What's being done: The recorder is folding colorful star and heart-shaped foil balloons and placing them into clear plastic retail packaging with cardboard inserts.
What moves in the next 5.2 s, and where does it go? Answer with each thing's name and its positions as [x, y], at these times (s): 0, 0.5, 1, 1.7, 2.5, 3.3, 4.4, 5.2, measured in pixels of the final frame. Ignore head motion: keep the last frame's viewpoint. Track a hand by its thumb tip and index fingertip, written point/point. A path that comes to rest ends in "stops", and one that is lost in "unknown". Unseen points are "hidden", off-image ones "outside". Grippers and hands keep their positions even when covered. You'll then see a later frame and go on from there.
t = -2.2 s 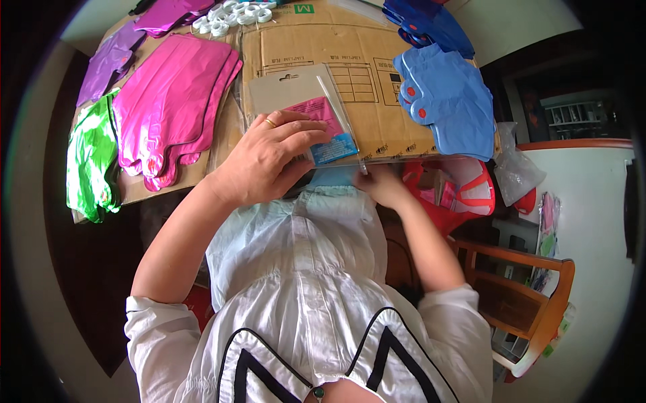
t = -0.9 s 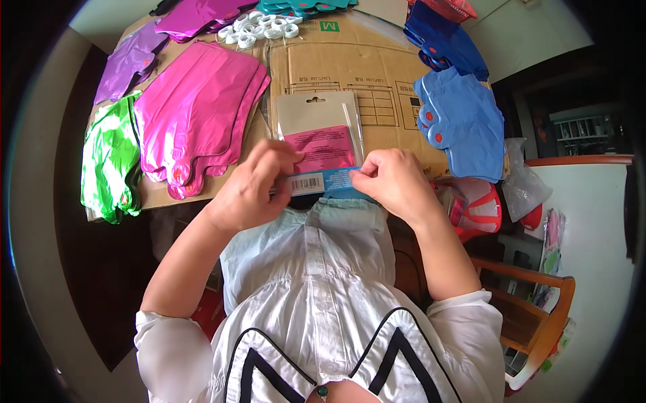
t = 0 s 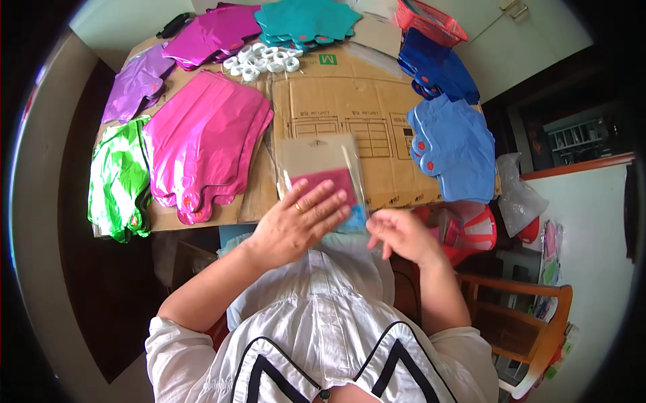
clear balloon retail package with cardboard insert: [322, 181] [387, 220] [454, 225] [445, 226] [445, 226] hidden hidden hidden
pink star foil balloon: [204, 137] [204, 137] [204, 137] [204, 137] [204, 137] [204, 137] [192, 132] [216, 54]
left hand: [318, 230]/[348, 208] [326, 249]/[343, 242] [312, 256]/[326, 250] [325, 258]/[325, 253] [329, 254]/[333, 232] [279, 227]/[276, 210] [183, 214]/[178, 200] [198, 177]/[191, 152]
right hand: [368, 221]/[368, 231] [389, 253]/[380, 254] [469, 228]/[452, 231] [356, 267]/[355, 269] [326, 252]/[319, 241] [203, 194]/[186, 176] [198, 184]/[203, 179] [224, 8]/[234, 14]

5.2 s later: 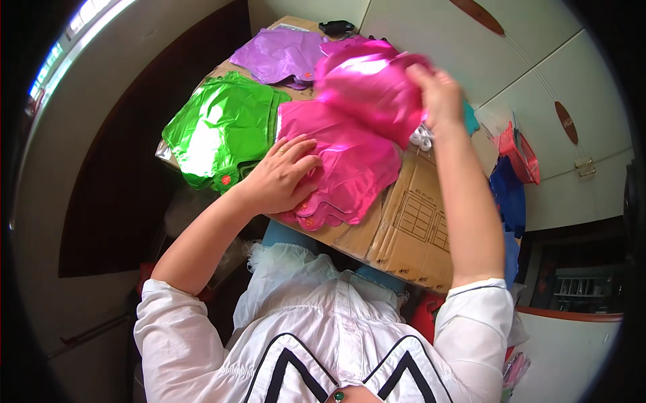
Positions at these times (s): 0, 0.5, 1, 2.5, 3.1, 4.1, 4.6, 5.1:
pink star foil balloon: [371, 89] [444, 185] [431, 208] [416, 192] stops
green-topped bunch of star foil balloons: [222, 126] [222, 126] [222, 126] [223, 107] [354, 10] [295, 40] [309, 37] [302, 35]
left hand: [313, 184]/[321, 160] [311, 184]/[319, 156] [261, 167]/[266, 152] [227, 165]/[228, 154] [228, 157]/[223, 145] [301, 77]/[304, 73] [303, 67]/[303, 63] [308, 68]/[307, 64]
right hand: [412, 65]/[413, 73] [445, 238]/[434, 218] [409, 273]/[416, 254] [242, 132]/[245, 130] outside [311, 67]/[307, 65] [323, 66]/[313, 61] [312, 58]/[313, 59]

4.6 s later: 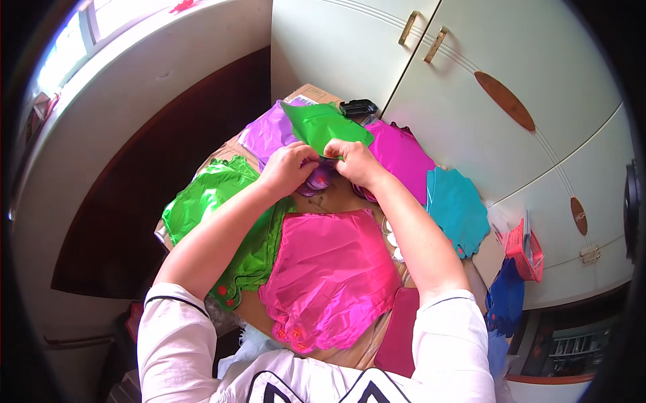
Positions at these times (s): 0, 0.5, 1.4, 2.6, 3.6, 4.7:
green-topped bunch of star foil balloons: [325, 126] [318, 121] [461, 138] [399, 154] [450, 116] [466, 196]
left hand: [315, 163]/[316, 158] [320, 166]/[319, 162] [361, 196]/[371, 184] [392, 195]/[389, 194] [396, 201]/[392, 178] [432, 237]/[446, 231]
right hand: [337, 161]/[327, 153] [326, 149]/[328, 148] [492, 116]/[490, 111] [409, 191]/[406, 188] [476, 137]/[475, 143] [467, 229]/[465, 225]

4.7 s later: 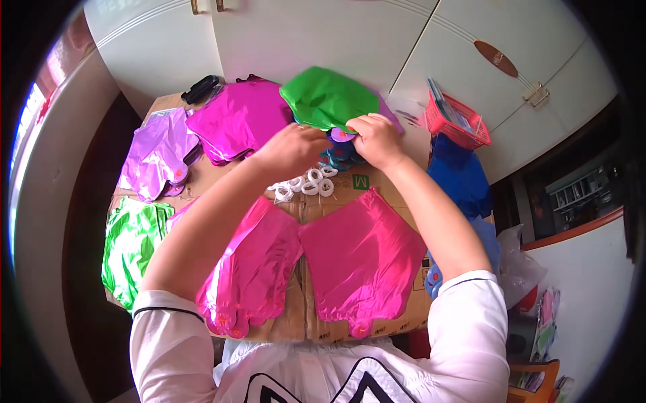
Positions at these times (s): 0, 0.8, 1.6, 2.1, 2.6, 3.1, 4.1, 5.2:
green-topped bunch of star foil balloons: [331, 99] [335, 104] [338, 100] [339, 98] [389, 59] [543, 157] [455, 153] [560, 209]
left hand: [318, 159]/[329, 145] [329, 149]/[333, 143] [336, 141]/[332, 136] [342, 127]/[339, 117] [335, 151]/[331, 133] [392, 169]/[404, 160] [439, 187]/[439, 183] [438, 193]/[444, 186]
right hand: [355, 130]/[350, 127] [347, 133]/[347, 130] [352, 136]/[352, 130] [342, 134]/[348, 125] [416, 68]/[418, 69] [567, 150]/[570, 148] [456, 192]/[458, 186] [576, 204]/[576, 206]

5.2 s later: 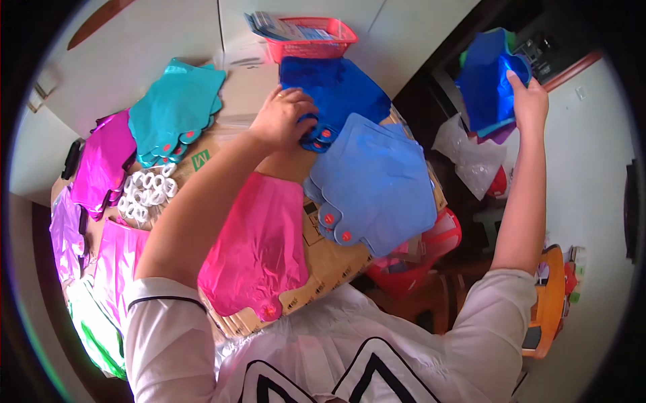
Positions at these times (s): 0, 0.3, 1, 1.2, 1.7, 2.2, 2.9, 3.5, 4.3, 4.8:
green-topped bunch of star foil balloons: [490, 83] [405, 151] [376, 164] [377, 161] [384, 156] [478, 169] [463, 130] [222, 233] [224, 303] [232, 298]
left hand: [311, 121]/[314, 110] [333, 233]/[355, 224] [351, 221]/[352, 216] [361, 217]/[363, 210] [357, 228]/[373, 223] [358, 220]/[371, 208] [344, 305]/[357, 300] [271, 333]/[278, 326] [252, 359]/[287, 317] [280, 327]/[300, 324]
right hand: [509, 70]/[510, 74] [403, 195]/[405, 187] [381, 216]/[382, 208] [379, 216]/[383, 208] [384, 207]/[384, 206] [518, 181]/[515, 178] [452, 182]/[457, 162] [285, 275]/[270, 266] [301, 350]/[271, 323] [301, 369]/[290, 346]

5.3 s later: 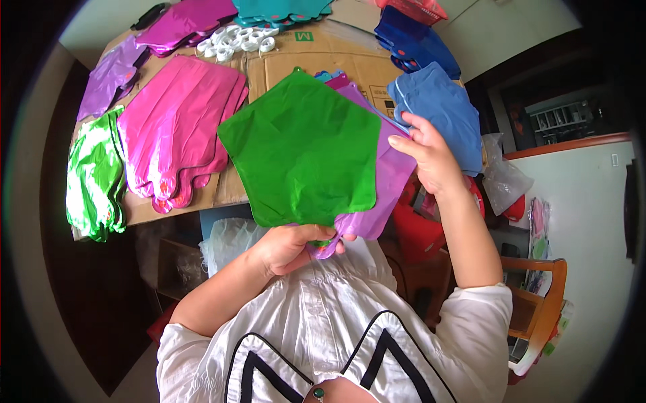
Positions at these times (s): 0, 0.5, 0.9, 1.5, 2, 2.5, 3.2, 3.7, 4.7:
green-topped bunch of star foil balloons: [305, 151] [302, 143] [309, 145] [310, 147] [312, 145] [324, 141] [326, 146] [315, 151] [324, 146]
left hand: [330, 234]/[344, 218] [334, 229]/[340, 225] [350, 221]/[355, 226] [356, 214]/[363, 217] [356, 208]/[363, 221] [340, 201]/[341, 222] [350, 215]/[355, 230] [356, 215]/[362, 223] [358, 215]/[364, 226]
right hand: [392, 137]/[399, 113] [349, 89]/[364, 87] [319, 91]/[330, 75] [295, 67]/[325, 50] [295, 63]/[317, 62] [328, 78]/[337, 75] [321, 81]/[326, 88] [307, 69]/[328, 70] [309, 66]/[322, 71]

